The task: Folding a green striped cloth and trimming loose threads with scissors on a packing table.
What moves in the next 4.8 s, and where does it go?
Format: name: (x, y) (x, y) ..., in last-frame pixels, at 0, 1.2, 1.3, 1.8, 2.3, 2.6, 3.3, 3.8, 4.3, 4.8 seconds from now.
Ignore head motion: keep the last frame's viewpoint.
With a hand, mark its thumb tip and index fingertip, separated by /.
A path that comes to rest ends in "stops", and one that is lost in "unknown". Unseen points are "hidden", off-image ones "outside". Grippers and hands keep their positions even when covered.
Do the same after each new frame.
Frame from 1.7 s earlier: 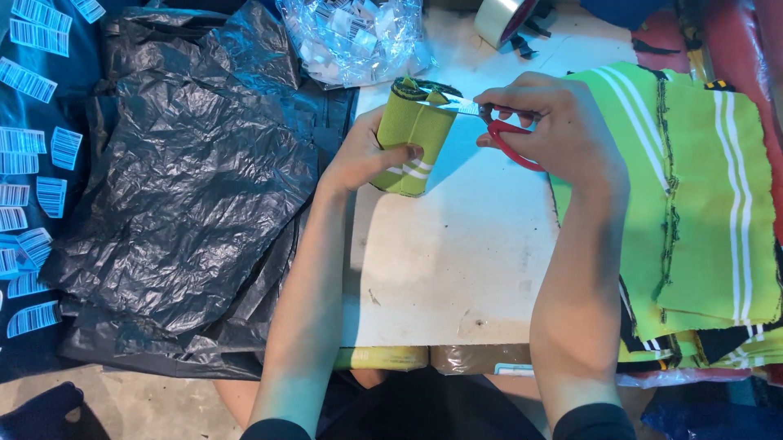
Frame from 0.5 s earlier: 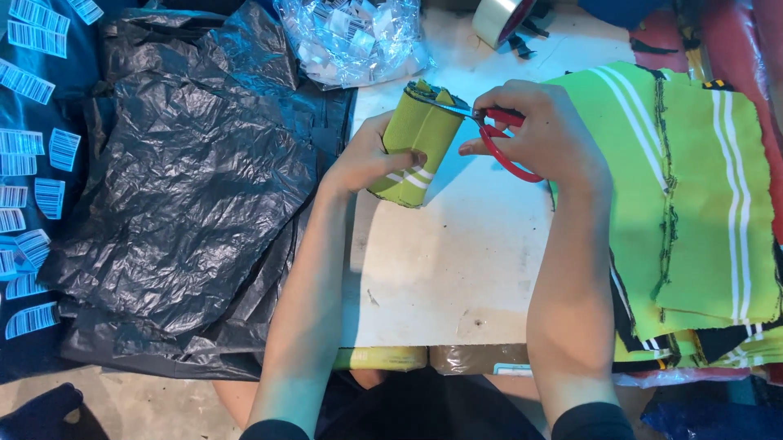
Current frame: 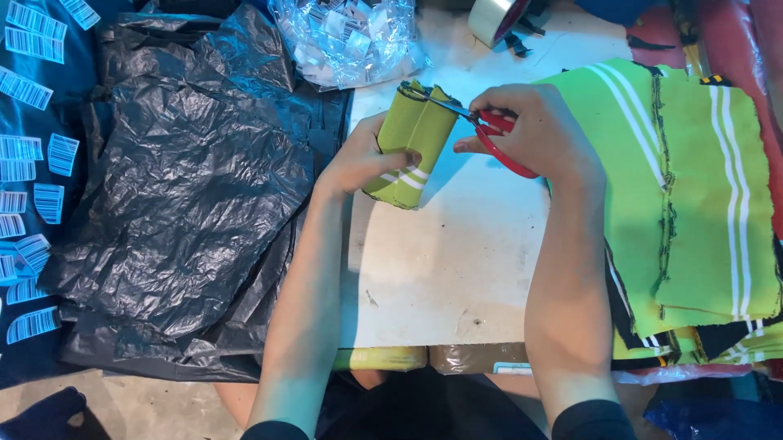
folded green striped cloth: (410, 145) (408, 147) (410, 149) (413, 155) (412, 156) (410, 161) (409, 166) stops
red-handled scissors: (483, 123) (503, 120) (497, 121) (474, 133) (475, 133) (468, 134) (466, 136) (469, 140) (468, 142) (481, 135)
left hand: (414, 158)/(421, 131) (411, 162)/(422, 134) (413, 165)/(424, 141) (414, 172)/(430, 145) (413, 169)/(427, 145) (415, 174)/(430, 151) (416, 176)/(432, 152) (415, 180)/(433, 156) (417, 182)/(432, 162) (411, 180)/(426, 159)
right hand: (454, 152)/(473, 121) (470, 147)/(485, 117) (465, 152)/(481, 115) (450, 157)/(463, 121) (450, 157)/(464, 127) (441, 163)/(459, 124) (439, 165)/(459, 129) (439, 162)/(461, 139) (439, 165)/(457, 139) (449, 159)/(468, 129)

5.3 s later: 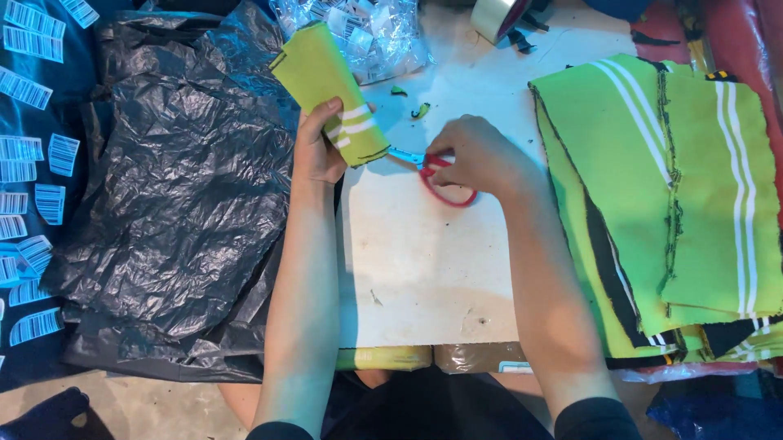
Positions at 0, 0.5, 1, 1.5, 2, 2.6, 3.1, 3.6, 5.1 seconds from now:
folded green striped cloth: (330, 95) (363, 101) (380, 107) (379, 107) (381, 106) (381, 108) (385, 105) (366, 90) (406, 102)
red-handled scissors: (436, 172) (438, 173) (438, 173) (438, 173) (438, 173) (438, 173) (438, 173) (480, 163) (614, 123)
green fabric scraps: (411, 103) (436, 102) (453, 102) (467, 102) (469, 108) (465, 108) (599, 34) stops
left hand: (345, 92)/(336, 72) (381, 101)/(363, 82) (401, 115)/(386, 83) (398, 110)/(383, 90) (397, 110)/(383, 91) (399, 113)/(385, 92) (402, 107)/(387, 87) (386, 98)/(361, 79) (391, 99)/(378, 79)
right hand: (433, 182)/(430, 159) (412, 85)/(408, 81) (416, 91)/(408, 78) (466, 105)/(462, 98) (462, 116)/(459, 108) (461, 115)/(451, 107) (451, 106)/(454, 89) (450, 154)/(472, 145) (441, 85)/(434, 82)

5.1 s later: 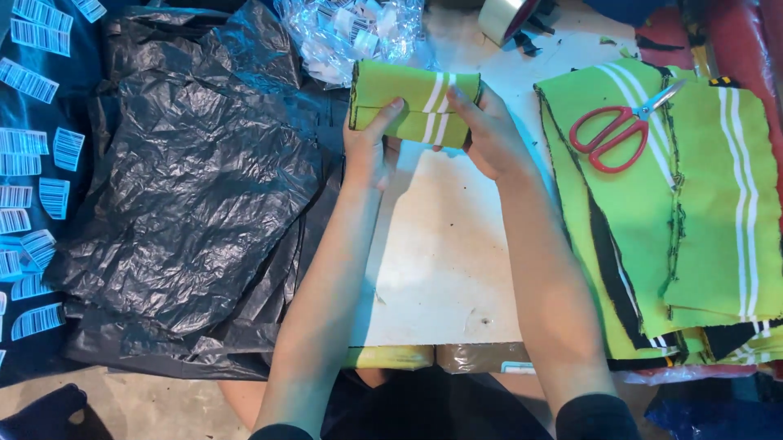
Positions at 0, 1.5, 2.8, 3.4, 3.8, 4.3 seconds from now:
folded green striped cloth: (414, 105) (426, 113) (470, 48) (436, 143) (440, 159) (413, 134)
left hand: (399, 102)/(385, 82) (404, 121)/(392, 93) (406, 115)/(405, 89) (437, 143)/(453, 128) (449, 155)/(457, 141) (414, 119)/(425, 109)
right hand: (450, 89)/(442, 86) (456, 102)/(455, 87) (490, 58)/(509, 43) (461, 74)/(490, 18) (433, 95)/(438, 48) (421, 204)/(395, 96)

